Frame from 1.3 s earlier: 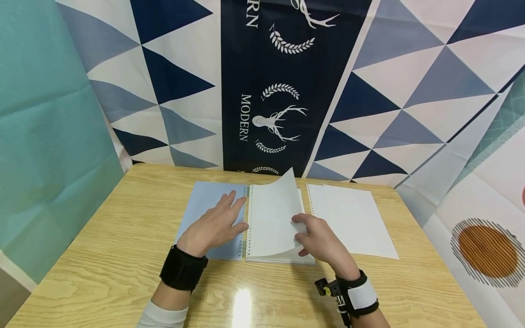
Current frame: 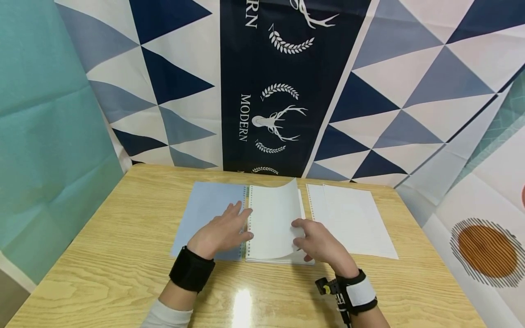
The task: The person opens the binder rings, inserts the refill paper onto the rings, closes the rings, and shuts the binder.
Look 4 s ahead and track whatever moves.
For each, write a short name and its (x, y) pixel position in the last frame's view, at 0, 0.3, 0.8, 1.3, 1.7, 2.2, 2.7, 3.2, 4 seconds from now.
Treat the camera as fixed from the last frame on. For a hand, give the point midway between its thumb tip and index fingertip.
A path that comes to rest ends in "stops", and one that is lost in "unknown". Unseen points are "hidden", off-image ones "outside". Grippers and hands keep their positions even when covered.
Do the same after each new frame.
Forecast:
left hand: (260, 222) (263, 231) (263, 241) (261, 249) (259, 251) (260, 246) (261, 245) (264, 247) (265, 249)
right hand: (302, 234) (301, 237) (301, 239) (302, 241) (302, 245) (302, 250) (297, 253) (287, 257) (291, 254)

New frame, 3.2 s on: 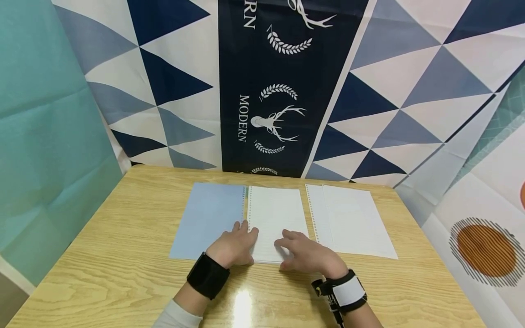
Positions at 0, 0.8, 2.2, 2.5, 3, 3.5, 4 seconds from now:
left hand: (263, 247) (264, 249) (288, 221) (295, 232) (303, 253) (309, 278) (305, 280)
right hand: (286, 257) (290, 254) (341, 199) (366, 204) (385, 230) (385, 243) (390, 245)

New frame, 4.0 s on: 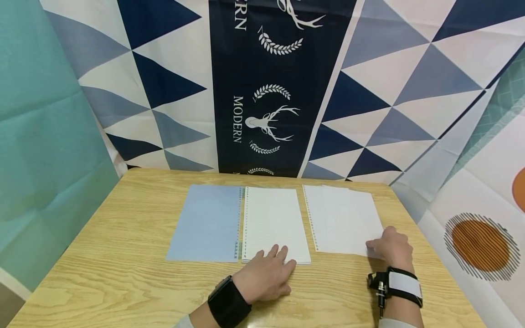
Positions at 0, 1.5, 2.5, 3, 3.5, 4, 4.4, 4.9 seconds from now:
white punched refill sheet: (345, 221) (349, 220) (349, 219) (359, 215) (363, 209) (362, 201) (365, 196) (359, 191)
left hand: (302, 279) (301, 278) (297, 274) (296, 273) (298, 266) (293, 253) (284, 240) (277, 231)
right hand: (386, 243) (394, 238) (398, 234) (394, 228) (398, 227) (401, 219) (401, 212) (393, 207)

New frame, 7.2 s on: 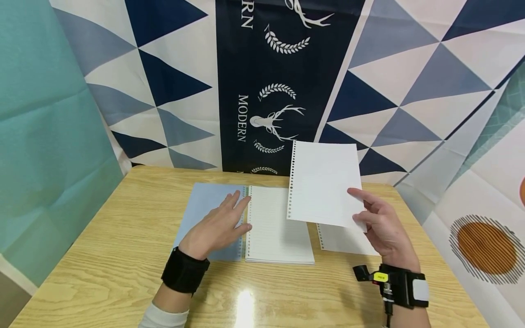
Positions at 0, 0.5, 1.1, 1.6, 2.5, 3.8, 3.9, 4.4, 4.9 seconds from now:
white punched refill sheet: (326, 184) (315, 186) (300, 190) (286, 196) (277, 203) (280, 215) (280, 217) (282, 221) (284, 208)
right hand: (359, 203) (349, 205) (334, 207) (322, 209) (309, 216) (306, 217) (306, 217) (312, 222) (314, 215)

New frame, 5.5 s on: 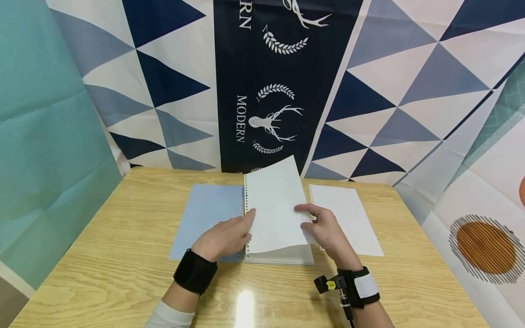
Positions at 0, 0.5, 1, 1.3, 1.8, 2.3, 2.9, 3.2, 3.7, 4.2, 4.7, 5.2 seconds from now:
white punched refill sheet: (276, 208) (276, 212) (276, 214) stops
left hand: (261, 225) (262, 237) (261, 238) (261, 237) (260, 237) (260, 240) (258, 244) (258, 243) (258, 242) (256, 250) stops

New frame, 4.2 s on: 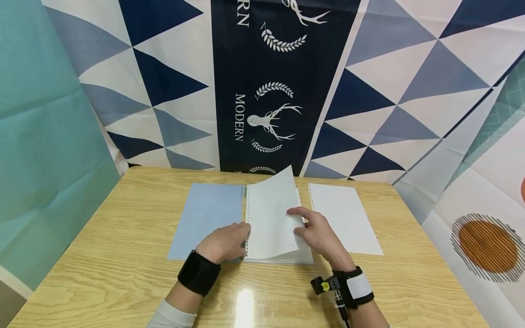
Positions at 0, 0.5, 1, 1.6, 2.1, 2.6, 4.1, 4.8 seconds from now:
left hand: (255, 250) (255, 251) (254, 252) (255, 253) (255, 252) (256, 252) (257, 251) (275, 233)
right hand: (300, 221) (301, 222) (304, 223) (305, 224) (305, 230) (301, 233) (301, 234) (349, 211)

